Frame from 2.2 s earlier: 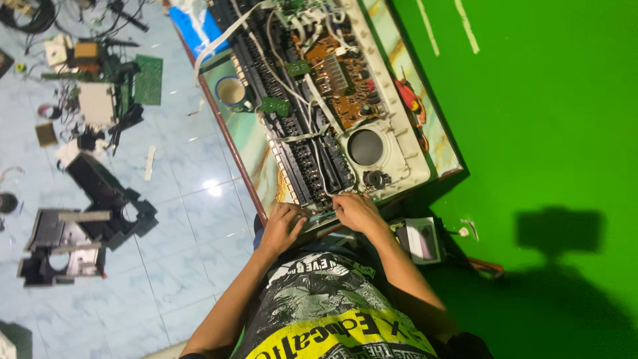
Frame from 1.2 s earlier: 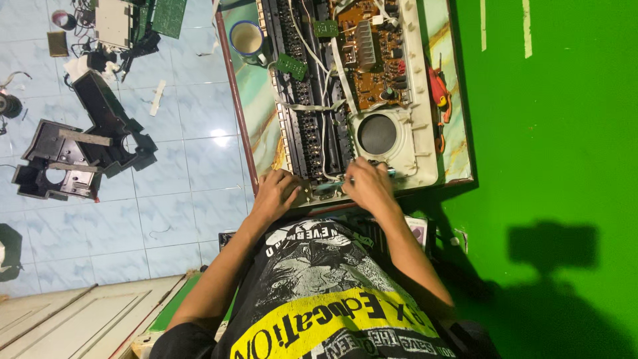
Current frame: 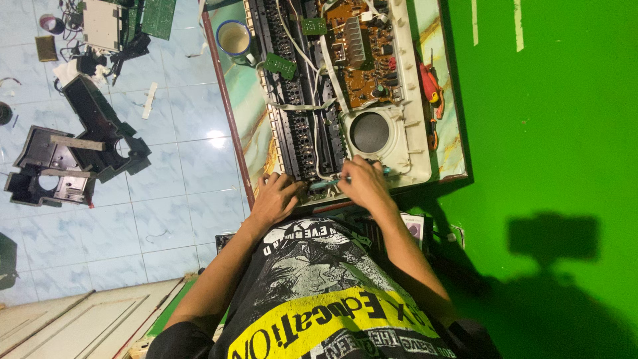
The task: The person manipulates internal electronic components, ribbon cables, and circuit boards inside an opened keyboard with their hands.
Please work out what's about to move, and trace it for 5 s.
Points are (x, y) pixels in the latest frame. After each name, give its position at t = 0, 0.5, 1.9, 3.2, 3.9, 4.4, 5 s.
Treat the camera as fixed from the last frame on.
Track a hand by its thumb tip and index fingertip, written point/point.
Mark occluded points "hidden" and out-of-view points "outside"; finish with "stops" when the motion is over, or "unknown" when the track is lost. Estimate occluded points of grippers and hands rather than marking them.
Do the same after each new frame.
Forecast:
right hand: (343, 183)/(346, 179) (337, 182)/(341, 178) (335, 184)/(340, 179) (326, 183)/(332, 178) (338, 187)/(346, 182) (343, 184)/(350, 177) (343, 186)/(348, 178)

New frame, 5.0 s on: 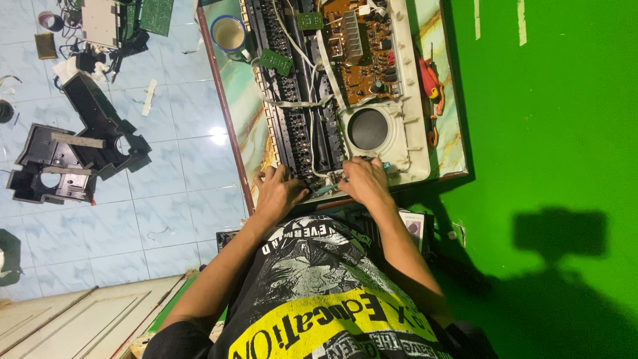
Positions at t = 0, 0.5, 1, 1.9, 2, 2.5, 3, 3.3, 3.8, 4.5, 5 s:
teal toothbrush: (349, 179) (351, 177) (345, 176) (351, 178) (350, 178) (335, 181) (339, 181) (349, 184) (344, 185) (339, 183) (349, 182)
right hand: (343, 185)/(348, 178) (343, 183)/(349, 175) (339, 182)/(344, 174) (342, 181)/(349, 176) (341, 182)/(349, 178) (332, 182)/(333, 176) (334, 184)/(335, 182) (342, 188)/(344, 184) (337, 187)/(340, 184) (333, 186)/(335, 181) (342, 183)/(345, 179)

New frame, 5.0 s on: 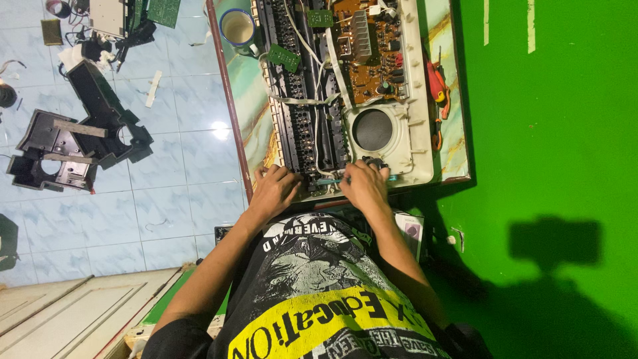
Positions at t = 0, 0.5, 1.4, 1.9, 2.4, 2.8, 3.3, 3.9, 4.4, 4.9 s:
teal toothbrush: (352, 181) (350, 177) (295, 188) (278, 190) (266, 208) (269, 208) (281, 210) (283, 208) (279, 205) (277, 201)
left hand: (298, 186)/(299, 178) (282, 186)/(285, 175) (262, 186)/(263, 175) (259, 181)/(260, 169) (255, 180)/(256, 167) (256, 178)/(258, 165) (257, 177)/(259, 163) (257, 180)/(259, 163) (259, 182)/(259, 163) (254, 174)/(259, 164)
right hand: (345, 182)/(348, 178) (343, 180)/(347, 176) (301, 190)/(300, 185) (283, 201)/(284, 192) (255, 201)/(262, 181) (263, 206)/(267, 188) (273, 205)/(279, 200) (272, 201)/(277, 193) (270, 198)/(275, 189) (268, 194)/(271, 185)

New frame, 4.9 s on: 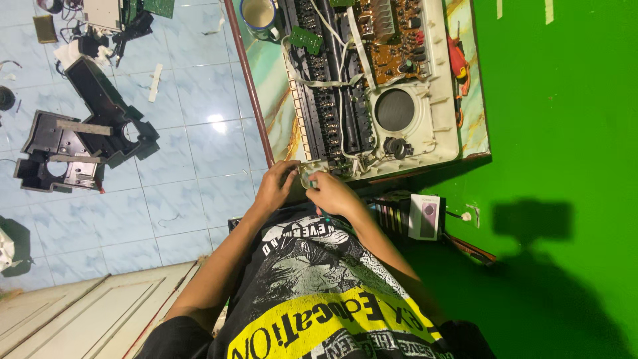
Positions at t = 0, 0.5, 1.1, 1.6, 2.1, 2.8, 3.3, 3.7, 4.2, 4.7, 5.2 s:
teal toothbrush: (318, 197) (308, 198) (313, 198) (309, 188) (311, 190) (306, 197) (304, 200) (316, 187) (319, 196) (348, 186) (362, 183)
left hand: (295, 171)/(298, 161) (294, 172)/(297, 163) (289, 174)/(295, 164) (294, 172)/(294, 170) (294, 173)/(294, 172) (287, 167)/(288, 164) (287, 167)/(289, 164) (296, 168)/(295, 159) (306, 183)/(311, 166) (322, 181)/(321, 167) (318, 189)/(319, 176)
right hand: (310, 191)/(311, 182) (301, 187)/(302, 179) (302, 187)/(304, 186) (304, 184)/(307, 169) (305, 185)/(309, 174) (300, 192)/(303, 181) (293, 196)/(297, 181) (312, 186)/(314, 172) (310, 190)/(313, 175) (349, 189)/(346, 181) (368, 186)/(360, 179)

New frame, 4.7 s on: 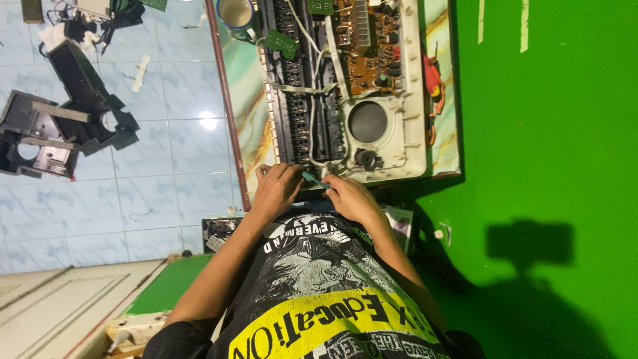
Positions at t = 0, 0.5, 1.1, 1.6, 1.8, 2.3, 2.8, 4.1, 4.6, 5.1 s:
teal toothbrush: (327, 187) (341, 186) (333, 194) (321, 192) (317, 191) (305, 188) (304, 184) (298, 187) (297, 190) (295, 193)
left hand: (301, 181)/(301, 166) (297, 189)/(299, 176) (290, 195)/(293, 184) (294, 192)/(294, 184) (289, 188)/(292, 179) (278, 184)/(280, 175) (276, 183)/(277, 172) (273, 179)/(273, 171) (287, 188)/(290, 179) (287, 189)/(290, 180)
right hand: (328, 191)/(325, 182) (347, 189)/(340, 182) (322, 195)/(315, 188) (318, 191)/(317, 187) (323, 194)/(327, 200) (310, 187)/(301, 185) (317, 188)/(305, 179) (311, 193)/(302, 188) (304, 190)/(300, 187) (300, 201)/(289, 196)

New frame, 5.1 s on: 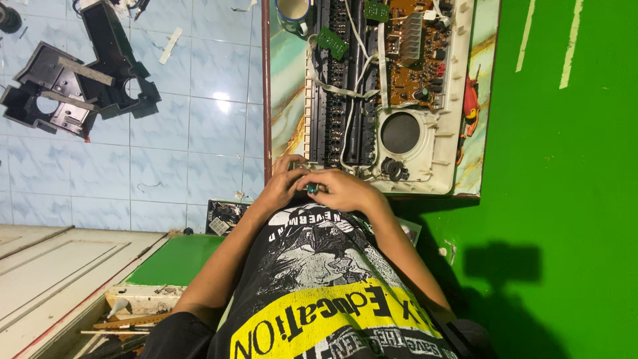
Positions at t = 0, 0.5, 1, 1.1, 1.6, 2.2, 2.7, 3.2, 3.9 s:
teal toothbrush: (312, 187) (314, 162) (305, 164) (303, 162) (304, 169) (317, 163) (311, 173) (311, 172) (302, 186)
left hand: (303, 182)/(308, 173) (297, 167)/(300, 163) (298, 169)/(299, 162) (298, 168)/(299, 162) (297, 169)/(298, 162) (297, 169)/(298, 162) (297, 168)/(298, 161) (300, 171)/(301, 164) (301, 173)/(302, 165)
right hand: (316, 196)/(305, 190) (311, 167)/(308, 163) (306, 173)/(316, 172) (305, 172)/(313, 170) (303, 174)/(299, 166) (310, 168)/(310, 165) (309, 177)/(305, 170) (307, 174)/(304, 168) (311, 182)/(300, 181)

